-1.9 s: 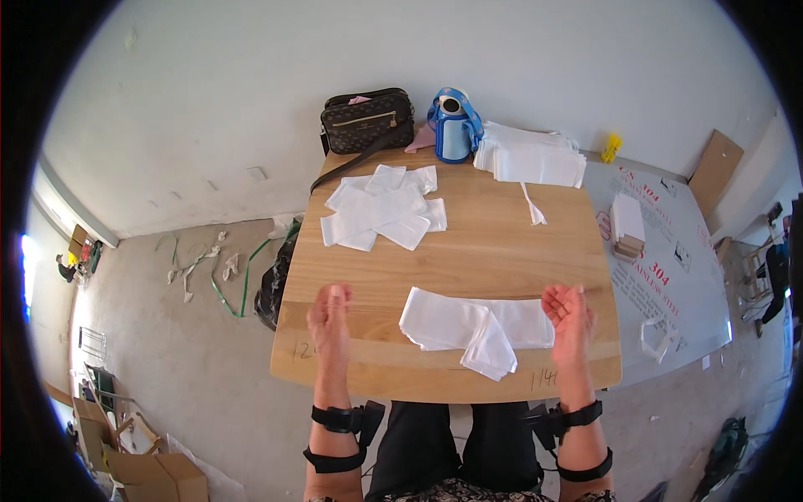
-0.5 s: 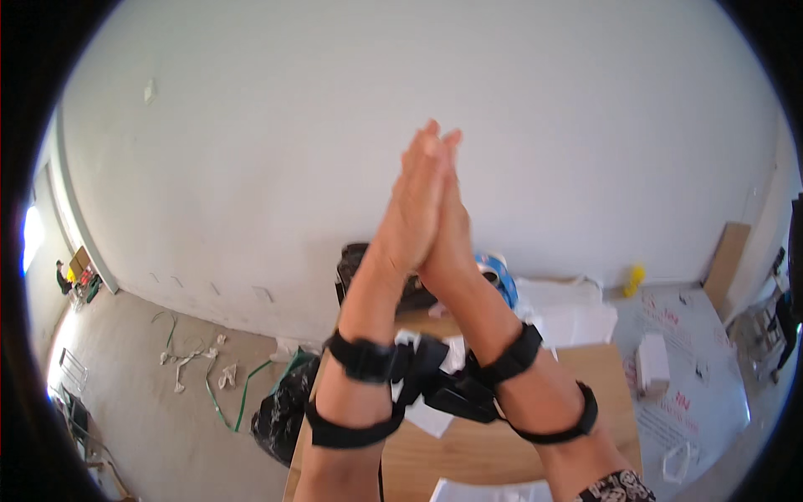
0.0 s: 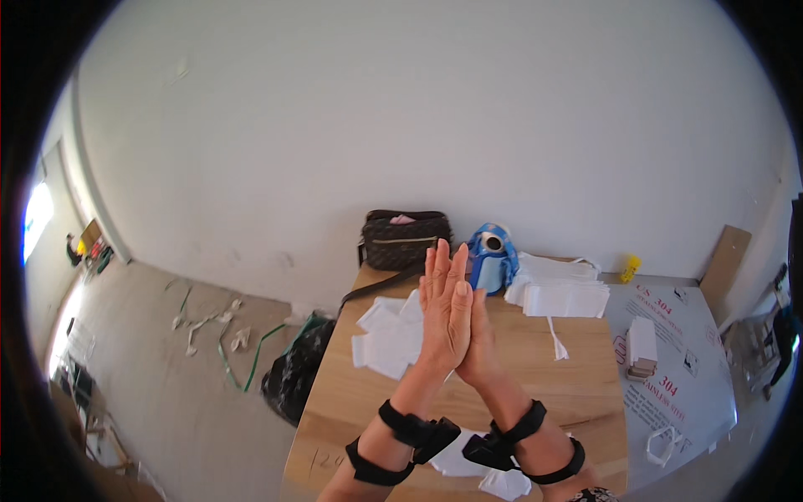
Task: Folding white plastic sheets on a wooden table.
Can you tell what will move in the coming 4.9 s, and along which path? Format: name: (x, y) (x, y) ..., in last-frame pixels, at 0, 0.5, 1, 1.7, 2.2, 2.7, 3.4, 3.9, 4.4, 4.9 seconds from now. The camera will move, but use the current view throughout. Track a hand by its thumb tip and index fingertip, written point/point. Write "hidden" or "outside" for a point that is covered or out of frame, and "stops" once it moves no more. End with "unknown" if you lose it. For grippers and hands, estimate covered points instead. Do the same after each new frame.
left hand: (444, 287)/(443, 255) (176, 283)/(185, 211) (195, 218)/(230, 173) (270, 421)/(447, 222) unknown
right hand: (483, 290)/(454, 266) (660, 269)/(631, 241) (701, 264)/(682, 240) unknown

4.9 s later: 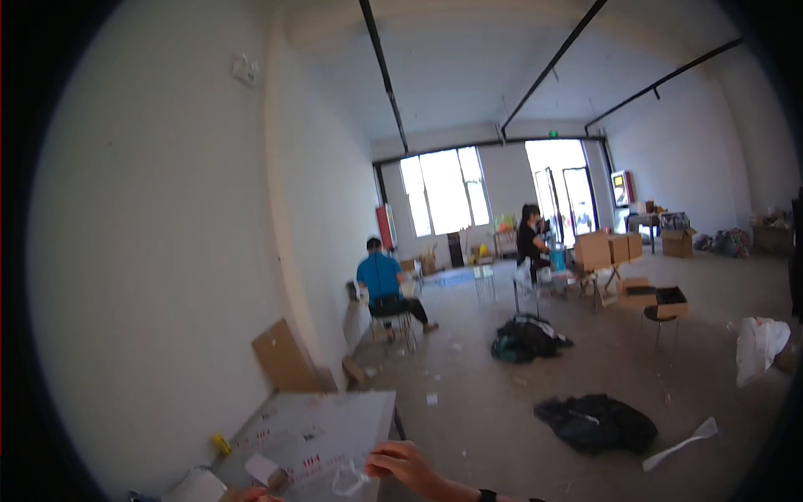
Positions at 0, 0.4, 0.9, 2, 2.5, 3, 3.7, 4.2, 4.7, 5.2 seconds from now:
left hand: (265, 497)/(269, 496) outside unknown
right hand: (373, 454)/(371, 463) outside outside outside outside outside outside outside outside outside

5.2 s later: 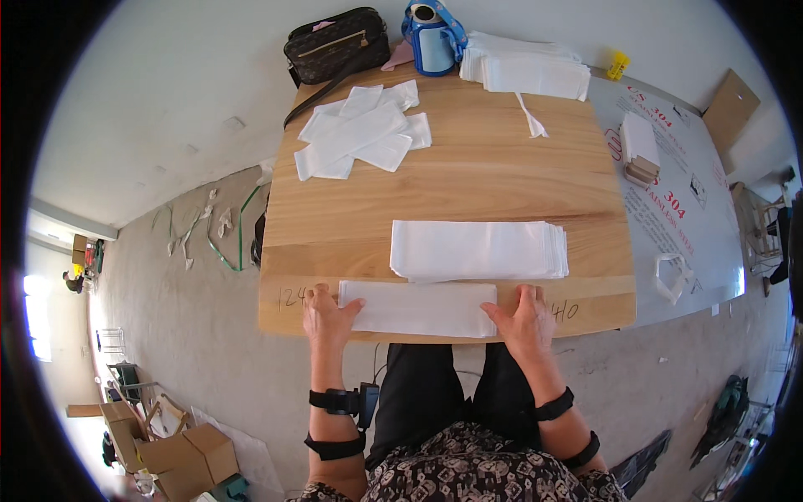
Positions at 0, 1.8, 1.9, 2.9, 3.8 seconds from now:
thin bundle of white plastic sheets: (418, 309) (342, 187) (342, 181) (336, 149) (336, 149)
left hand: (358, 303)/(327, 290) (280, 192)/(283, 182) (282, 190)/(284, 180) (316, 224)/(303, 222) (489, 288)/(488, 261)
right hand: (490, 307)/(519, 294) (397, 189)/(397, 177) (398, 166)/(399, 156) (412, 116)/(411, 103) (533, 245)/(537, 246)

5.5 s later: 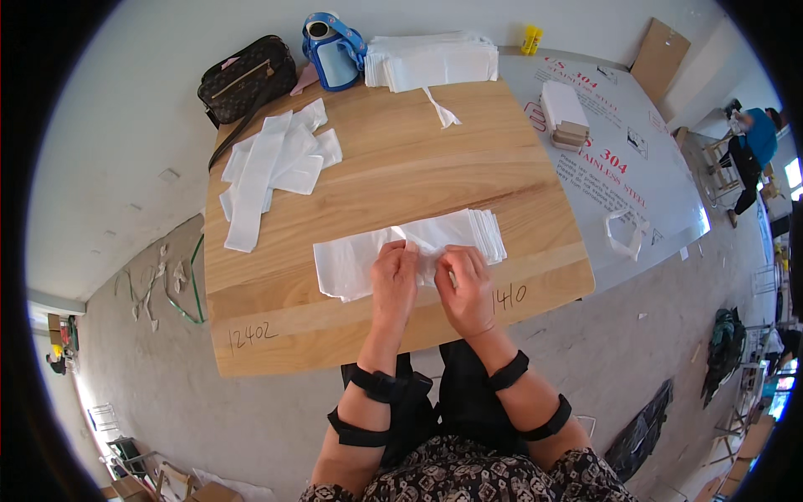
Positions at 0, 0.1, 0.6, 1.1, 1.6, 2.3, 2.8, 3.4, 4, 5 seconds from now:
left hand: (412, 250)/(416, 256) (410, 245)/(416, 255) (416, 257)/(413, 262) (416, 244)/(421, 243) (433, 249)/(430, 242) (421, 261)/(415, 240) (424, 263)/(416, 244) (421, 253)/(421, 254) (418, 261)/(414, 244) (410, 256)/(412, 248)
right hand: (444, 265)/(447, 260) (440, 269)/(444, 264) (466, 237)/(468, 234) (448, 251)/(450, 225) (439, 262)/(445, 245) (448, 254)/(454, 252) (449, 260)/(451, 254) (422, 284)/(425, 269) (457, 244)/(462, 243) (460, 234)/(465, 234)

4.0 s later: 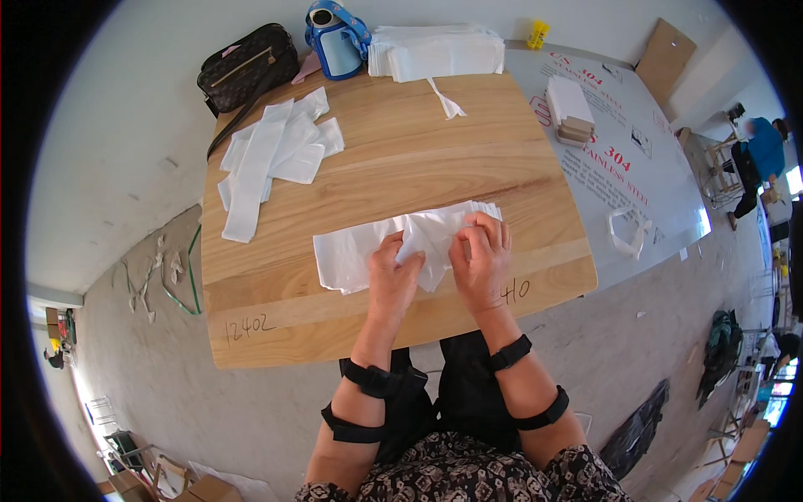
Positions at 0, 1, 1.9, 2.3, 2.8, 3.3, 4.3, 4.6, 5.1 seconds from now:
right hand: (461, 238)/(465, 237) (463, 228)/(468, 227) (440, 260)/(442, 254) (423, 278)/(426, 274) (462, 233)/(468, 236) (467, 233)/(470, 235) (462, 244)/(466, 239) (432, 268)/(439, 266) (464, 226)/(469, 225)

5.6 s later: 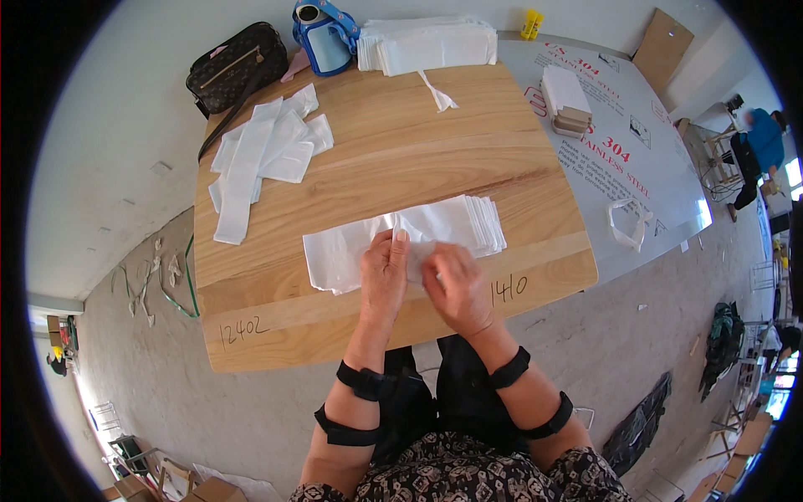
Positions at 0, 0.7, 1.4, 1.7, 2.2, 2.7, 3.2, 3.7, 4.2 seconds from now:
right hand: (430, 270)/(435, 266) (458, 226)/(463, 229) (448, 238)/(453, 235) (460, 219)/(464, 219) (419, 280)/(423, 276) (457, 223)/(463, 225) (417, 279)/(418, 273) (461, 220)/(465, 220) (441, 253)/(448, 248)

